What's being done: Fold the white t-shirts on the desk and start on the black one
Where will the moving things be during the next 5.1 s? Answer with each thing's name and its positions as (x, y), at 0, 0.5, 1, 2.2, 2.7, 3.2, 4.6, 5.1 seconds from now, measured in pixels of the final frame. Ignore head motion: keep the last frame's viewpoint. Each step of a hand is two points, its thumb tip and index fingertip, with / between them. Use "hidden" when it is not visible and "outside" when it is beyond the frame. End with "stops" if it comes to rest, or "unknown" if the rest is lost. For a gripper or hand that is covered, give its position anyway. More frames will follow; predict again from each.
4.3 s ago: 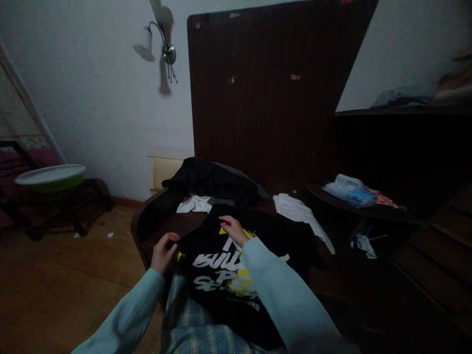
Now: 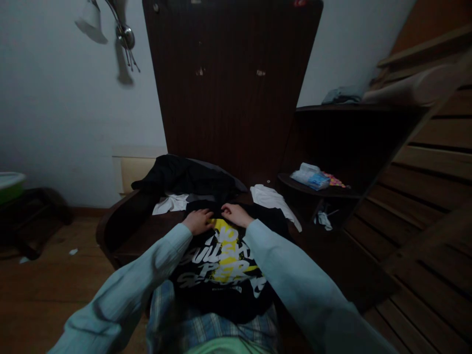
black t-shirt with white and yellow print: (224, 254) (228, 253) (226, 254) (222, 257) (224, 260) (224, 257) (218, 261) (221, 258)
left hand: (213, 225)/(214, 215) (221, 221)/(219, 211) (214, 222)/(211, 212) (213, 223)/(211, 213) (228, 227)/(223, 231) (222, 227)/(221, 230) (183, 211)/(179, 211) unknown
right hand: (222, 214)/(220, 211) (282, 220)/(287, 227) (281, 214)/(285, 216) (251, 237)/(252, 240) (247, 220)/(251, 222) (253, 219)/(254, 221) (249, 218)/(249, 215) (243, 214)/(240, 217)

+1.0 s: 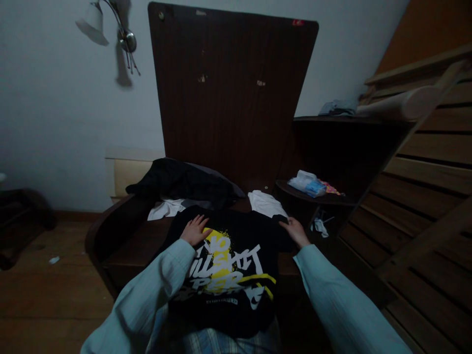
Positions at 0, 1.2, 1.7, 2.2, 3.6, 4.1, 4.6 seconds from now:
black t-shirt with white and yellow print: (223, 264) (221, 267) (222, 270) (222, 267) (215, 271) (218, 268) (218, 268)
left hand: (212, 229)/(208, 219) (211, 230)/(208, 220) (227, 235)/(221, 239) (221, 235)/(219, 238) (180, 217)/(175, 217) unknown
right hand: (280, 222)/(284, 223) (251, 245)/(252, 249) (246, 227)/(249, 229) (252, 226)/(253, 228) (247, 225)/(248, 222) (242, 221)/(239, 224) (239, 224)/(239, 218)

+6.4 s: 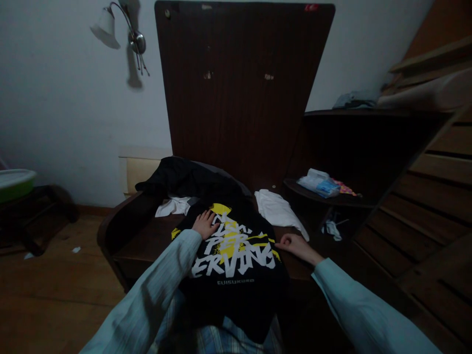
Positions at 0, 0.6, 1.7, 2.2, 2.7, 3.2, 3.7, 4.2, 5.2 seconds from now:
black t-shirt with white and yellow print: (233, 252) (236, 251) (234, 251) (232, 249) (232, 251) (230, 254) (232, 265) stops
left hand: (218, 223)/(215, 214) (210, 224)/(211, 217) (170, 268)/(168, 272) (169, 267)/(164, 273) (164, 266)/(158, 270) (199, 237)/(197, 226) (202, 256)/(200, 249) (209, 221)/(208, 222) (190, 220)/(187, 220)
right hand: (275, 244)/(282, 248) (288, 244)/(291, 246) (295, 252)/(297, 247) (292, 261)/(294, 252) (300, 259)/(295, 251) (257, 239)/(254, 227) (259, 256)/(257, 248) (225, 224)/(227, 230) (218, 236)/(214, 233)

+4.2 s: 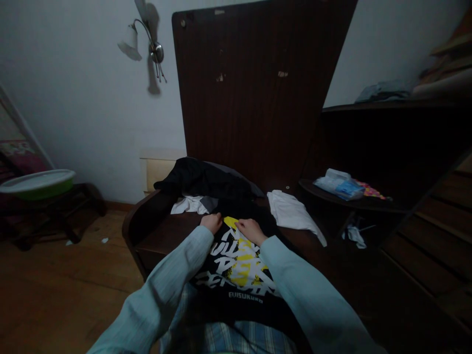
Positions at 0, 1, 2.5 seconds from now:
left hand: (220, 220)/(219, 221) (202, 218)/(199, 218) (199, 220)/(198, 223)
right hand: (236, 223)/(238, 230) (229, 235)/(225, 231) (231, 234)/(226, 232)

